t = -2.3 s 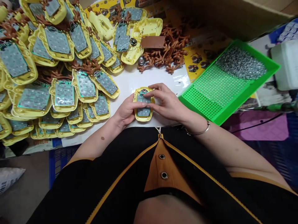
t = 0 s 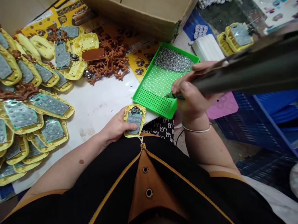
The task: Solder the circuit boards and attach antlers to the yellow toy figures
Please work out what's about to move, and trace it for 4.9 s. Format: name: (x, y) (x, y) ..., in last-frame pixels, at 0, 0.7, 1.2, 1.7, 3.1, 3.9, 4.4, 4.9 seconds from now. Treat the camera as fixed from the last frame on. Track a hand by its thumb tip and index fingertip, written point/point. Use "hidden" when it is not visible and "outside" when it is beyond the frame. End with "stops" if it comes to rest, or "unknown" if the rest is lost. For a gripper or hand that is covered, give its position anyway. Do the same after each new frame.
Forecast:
yellow toy casing with fitted circuit board: (134, 121) (133, 121) (133, 121) (133, 122) (119, 108) stops
electric screwdriver: (228, 76) (178, 88) (180, 87) (171, 87) (197, 99) (174, 99) (180, 100) (181, 98)
left hand: (141, 127)/(136, 111) (138, 127)/(135, 111) (138, 128)/(136, 110) (137, 128)/(137, 111) (127, 110)/(117, 99) (128, 112)/(119, 100) stops
right hand: (183, 83)/(194, 71) (130, 107)/(132, 90) (127, 106)/(126, 87) (126, 113)/(125, 93) (160, 107)/(174, 88) (134, 117)/(137, 100) (136, 117)/(137, 96) (135, 116)/(139, 95)

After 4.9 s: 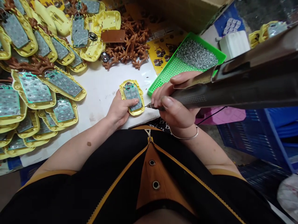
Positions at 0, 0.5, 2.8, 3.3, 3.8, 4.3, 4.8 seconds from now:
yellow toy casing with fitted circuit board: (132, 98) (133, 98) (107, 105) (106, 105) (103, 105) (104, 108) (111, 111)
electric screwdriver: (223, 86) (225, 84) outside stops
brown plastic antler: hidden hidden hidden (153, 59) (122, 91) (108, 87) (111, 87)
brown plastic antler: hidden hidden hidden (155, 63) (124, 86) (120, 98) (121, 93)
left hand: (141, 102)/(133, 87) (143, 101)/(133, 88) (107, 95)/(110, 93) (108, 97)/(112, 95) (101, 97)/(110, 92) (105, 101)/(110, 94) (117, 105)/(118, 99)
right hand: (161, 103)/(166, 82) (161, 103)/(165, 82) (156, 63)/(160, 66) (144, 54)/(149, 49) (120, 85)/(126, 79) (117, 96)/(120, 94) (118, 91)/(120, 85)

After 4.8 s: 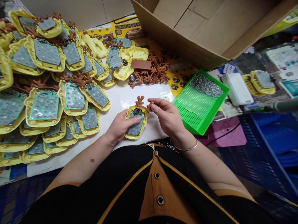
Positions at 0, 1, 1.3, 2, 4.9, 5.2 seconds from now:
yellow toy casing with fitted circuit board: (136, 123) (137, 129) (137, 129) (137, 131) hidden hidden
brown plastic antler: (140, 101) (143, 108) (142, 111) hidden hidden hidden
brown plastic antler: (149, 107) (149, 114) (149, 116) (148, 115) hidden hidden
left hand: (145, 118)/(141, 112) (148, 127)/(144, 121) (147, 127)/(145, 123) (147, 131)/(144, 127) (117, 103)/(116, 90) (137, 107)/(135, 100)
right hand: (150, 105)/(148, 100) (146, 108)/(142, 99) (141, 110)/(139, 107) (144, 114)/(144, 113) (201, 88)/(196, 91) (161, 80)/(161, 85)

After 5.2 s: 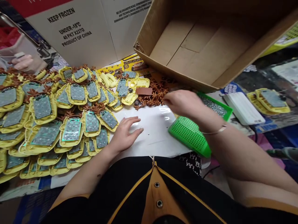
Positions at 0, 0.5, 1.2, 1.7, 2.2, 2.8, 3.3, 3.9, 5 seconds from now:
yellow toy casing shell: (129, 98) (129, 100) (121, 141) (110, 135) (115, 130) (111, 137) (107, 138) (134, 142) (139, 137)
circuit board with wired speaker: (122, 88) (126, 107) (131, 137) (138, 133) (131, 126) (139, 136) (140, 137) (148, 162) hidden
left hand: (142, 129)/(140, 121) (126, 110)/(135, 114) (114, 149)/(131, 132) (108, 149)/(119, 121) (118, 140)/(118, 115) (108, 148)/(117, 120) (99, 155)/(114, 116) (135, 154)/(146, 130) (147, 145)/(144, 133)
right hand: (163, 104)/(164, 107) (132, 105)/(130, 103) (140, 132)/(129, 116) (144, 144)/(133, 125) (138, 134)/(140, 121) (151, 132)/(148, 132) (157, 134)/(152, 134) (154, 142)/(143, 143) (142, 131)/(141, 126)

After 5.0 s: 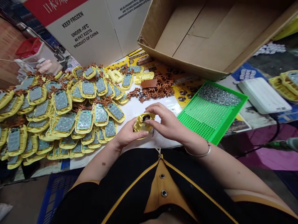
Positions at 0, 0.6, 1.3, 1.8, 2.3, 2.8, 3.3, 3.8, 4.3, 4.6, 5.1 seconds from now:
yellow toy casing shell: (143, 124) (129, 117) (139, 132) (139, 131) (140, 131) (143, 133) (143, 133) (144, 133) (143, 133) (143, 132) (141, 129)
circuit board with wired speaker: hidden (147, 126) (151, 111) (152, 113) (151, 116) (152, 116) (149, 114) (149, 116) (149, 117) (149, 117) (144, 129)
left hand: (150, 131)/(148, 122) (131, 108)/(130, 106) (145, 123)/(145, 121) (147, 123)/(143, 121) (147, 123)/(143, 122) (148, 129)/(147, 123) (147, 127)/(147, 124) (150, 128)/(147, 125) (147, 126)/(147, 122) (146, 126)/(146, 122) (145, 125)/(144, 122)
right hand: (146, 120)/(145, 115) (148, 131)/(143, 114) (150, 112)/(150, 101) (152, 112)/(153, 104) (155, 117)/(156, 117) (152, 113)/(161, 120) (151, 114)/(155, 117) (150, 116)/(153, 119) (153, 118)/(154, 118) (152, 118)/(152, 119) (151, 131)/(148, 134)

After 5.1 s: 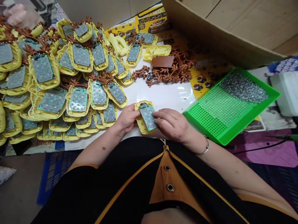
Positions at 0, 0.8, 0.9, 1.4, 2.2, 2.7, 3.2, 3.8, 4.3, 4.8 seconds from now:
left hand: (150, 114)/(149, 109) (150, 112)/(147, 107) (150, 112)/(147, 107) (148, 113)/(147, 101) (148, 113)/(149, 107) (153, 117)/(152, 111) (151, 114)/(151, 107) (155, 118)/(152, 107) stops
right hand: (157, 122)/(153, 124) (154, 123)/(153, 125) (154, 122)/(153, 125) (155, 125)/(153, 126) (149, 129)/(151, 125) (143, 129)/(142, 108) (145, 130)/(142, 105) (145, 129)/(143, 105) (149, 119)/(144, 105) (149, 119)/(143, 106)

